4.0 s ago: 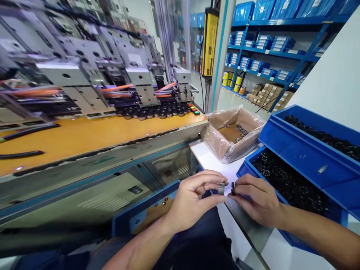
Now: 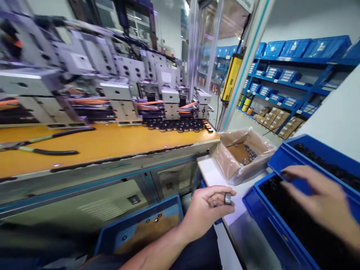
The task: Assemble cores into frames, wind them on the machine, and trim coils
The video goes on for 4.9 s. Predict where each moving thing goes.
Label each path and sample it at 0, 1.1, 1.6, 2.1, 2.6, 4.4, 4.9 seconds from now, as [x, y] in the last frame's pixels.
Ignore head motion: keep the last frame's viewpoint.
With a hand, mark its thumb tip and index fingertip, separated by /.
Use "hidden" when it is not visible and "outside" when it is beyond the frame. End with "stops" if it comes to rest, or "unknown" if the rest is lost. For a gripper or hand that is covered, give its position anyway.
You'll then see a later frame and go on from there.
silver ring core: [228, 199] [243, 220] [252, 226] [252, 218] [252, 222] hidden hidden
black plastic frame half: [285, 178] [251, 222] [252, 217] [252, 213] hidden hidden hidden
left hand: [238, 212]/[234, 194] [254, 239]/[250, 212] [250, 232]/[256, 222] [247, 218]/[247, 205] [246, 225]/[255, 215] unknown
right hand: [288, 184]/[286, 176] [255, 229]/[249, 218] [260, 230]/[253, 220] [260, 223]/[257, 214] [262, 225]/[255, 218] unknown

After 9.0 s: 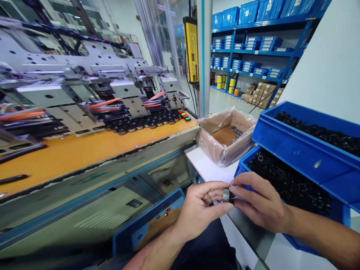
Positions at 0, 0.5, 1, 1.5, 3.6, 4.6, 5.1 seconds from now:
silver ring core: [226, 195] [225, 196] [225, 197] [226, 199] [205, 183] [223, 193] [227, 201]
left hand: [233, 209]/[231, 187] [233, 209]/[230, 188] [232, 210]/[230, 188] [234, 213]/[231, 191] [213, 196]/[210, 177] [231, 208]/[227, 186] [232, 211]/[231, 195]

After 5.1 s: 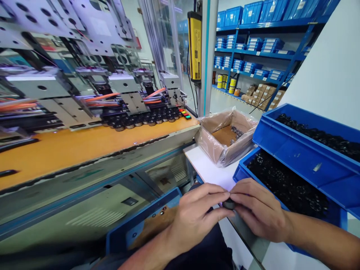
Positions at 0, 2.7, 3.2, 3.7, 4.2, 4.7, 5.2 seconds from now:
silver ring core: hidden hidden hidden [214, 148] [201, 198] [218, 205] [217, 206]
black plastic frame half: hidden hidden hidden hidden [221, 199] [222, 208] [222, 208]

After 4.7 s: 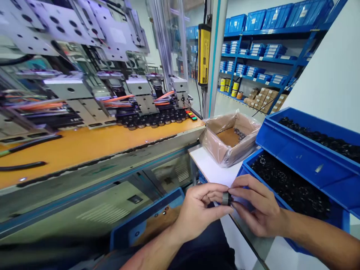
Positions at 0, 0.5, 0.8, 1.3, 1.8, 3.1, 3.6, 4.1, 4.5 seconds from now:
silver ring core: [226, 198] [225, 198] [225, 199] [224, 198] [224, 199] [208, 193] [198, 189] [203, 185] [222, 195]
black plastic frame half: [230, 199] [230, 199] [231, 200] [230, 199] [229, 201] [205, 192] [195, 189] [200, 185] hidden
black plastic frame half: hidden hidden hidden hidden hidden hidden hidden [274, 143] [227, 196]
left hand: [233, 213]/[229, 191] [233, 214]/[229, 191] [233, 214]/[229, 190] [232, 213]/[229, 191] [232, 214]/[229, 191] [218, 206]/[211, 186] [208, 202]/[206, 185] [213, 198]/[209, 180] [231, 213]/[227, 187]

